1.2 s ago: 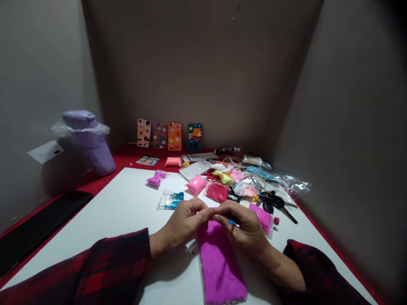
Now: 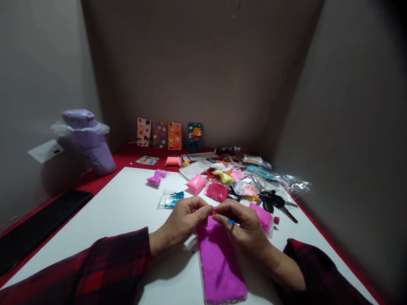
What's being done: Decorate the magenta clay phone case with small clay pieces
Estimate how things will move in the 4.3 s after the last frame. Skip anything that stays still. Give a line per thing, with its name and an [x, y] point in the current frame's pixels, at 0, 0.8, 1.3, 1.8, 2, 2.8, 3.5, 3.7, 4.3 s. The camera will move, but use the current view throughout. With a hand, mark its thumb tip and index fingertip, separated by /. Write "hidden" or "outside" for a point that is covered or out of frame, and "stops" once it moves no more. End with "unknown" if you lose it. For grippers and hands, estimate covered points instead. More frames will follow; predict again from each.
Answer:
left hand: [216, 206]/[208, 218] [216, 208]/[209, 220] [211, 200]/[211, 219] [216, 210]/[210, 219] [214, 206]/[208, 220] [215, 210]/[207, 217] [212, 204]/[214, 219] [216, 213]/[214, 218] [214, 214]/[210, 217]

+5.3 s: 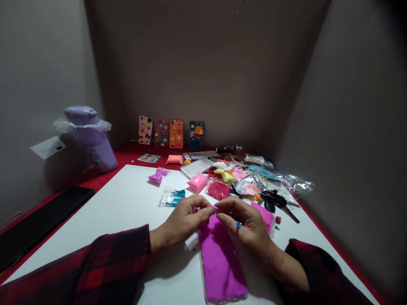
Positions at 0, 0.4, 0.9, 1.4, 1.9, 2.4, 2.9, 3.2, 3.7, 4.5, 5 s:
blue sculpting tool: [239, 225] [243, 216] [239, 209] [236, 209] [234, 211] [234, 216] [236, 211] [236, 211] [236, 211] [237, 213] [246, 207]
left hand: [216, 208]/[211, 216] [214, 209]/[213, 215] [215, 209]/[212, 219] [217, 212]/[214, 216] [218, 216]/[214, 218] [215, 211]/[212, 216] [216, 208]/[212, 217] [217, 212]/[213, 217] [217, 214]/[213, 218] [221, 217]/[214, 221] [217, 212]/[212, 220]
right hand: [219, 214]/[218, 211] [220, 209]/[217, 211] [220, 206]/[218, 216] [220, 205]/[223, 220] [219, 206]/[225, 223] [218, 211]/[216, 212] [218, 209]/[217, 213] [219, 208]/[218, 216] [220, 206]/[222, 221] [221, 206]/[229, 224] [230, 199]/[223, 215]

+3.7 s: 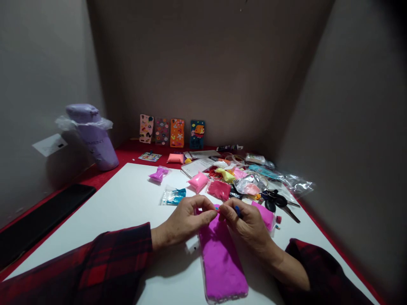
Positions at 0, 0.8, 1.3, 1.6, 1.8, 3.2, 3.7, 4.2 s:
blue sculpting tool: [238, 210] [239, 212] [248, 206] [246, 208] [245, 202] [247, 211] stops
right hand: [221, 205]/[223, 220] [222, 205]/[230, 223] [231, 198]/[224, 213] [223, 205]/[221, 203] [227, 195]/[220, 203] [220, 207]/[219, 211] stops

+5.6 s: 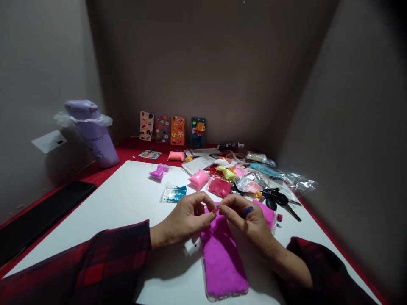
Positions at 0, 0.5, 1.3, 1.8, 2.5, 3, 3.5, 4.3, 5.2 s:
left hand: [218, 216]/[213, 214] [219, 216]/[216, 213] [220, 205]/[215, 214] [218, 209]/[215, 213] [217, 206]/[215, 213] [217, 209]/[213, 214] [217, 210]/[215, 213] [218, 204]/[214, 211] [214, 195]/[211, 209]

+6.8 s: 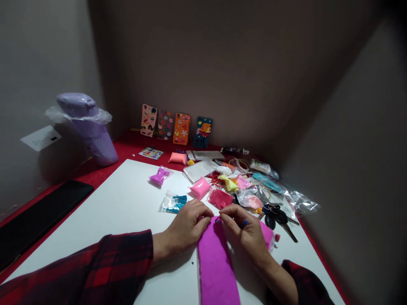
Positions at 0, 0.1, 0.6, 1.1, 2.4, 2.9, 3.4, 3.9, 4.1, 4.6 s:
blue sculpting tool: [245, 223] [245, 223] [242, 223] [236, 229] [230, 226] [230, 226] [229, 226] [230, 226] [230, 225] [231, 231]
right hand: [222, 214]/[221, 217] [222, 214]/[221, 217] [223, 215]/[222, 217] [230, 220]/[225, 220] [228, 227]/[224, 227] [227, 226]/[224, 226] [227, 226]/[225, 228] [226, 226]/[225, 229] [227, 226]/[225, 228] [224, 224]/[224, 228]

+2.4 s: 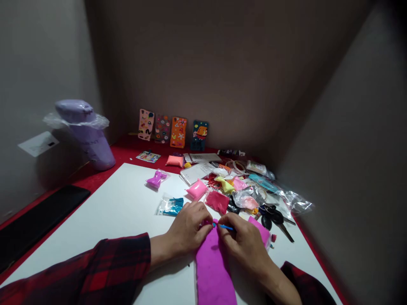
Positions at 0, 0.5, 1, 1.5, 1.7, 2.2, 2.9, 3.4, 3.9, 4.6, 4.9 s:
blue sculpting tool: [226, 227] [226, 228] [225, 228] [226, 228] [226, 227] [227, 232] [229, 236] [227, 238] [227, 237] [239, 218] [245, 218]
left hand: [210, 224]/[211, 226] [209, 225]/[211, 227] [209, 223]/[211, 228] [207, 224]/[211, 227] [207, 223]/[211, 226] [209, 225]/[214, 225] [209, 218]/[211, 223] [210, 221]/[212, 225] [210, 215]/[208, 216] [194, 196]/[194, 192] [194, 200]/[196, 206]
right hand: [224, 228]/[220, 228] [223, 228]/[220, 228] [223, 227]/[221, 230] [222, 227]/[221, 231] [223, 227]/[222, 230] [220, 225]/[220, 230] [221, 223]/[217, 224] [218, 230]/[215, 223] [217, 229]/[214, 225] [233, 217]/[225, 218] [249, 205]/[231, 211]

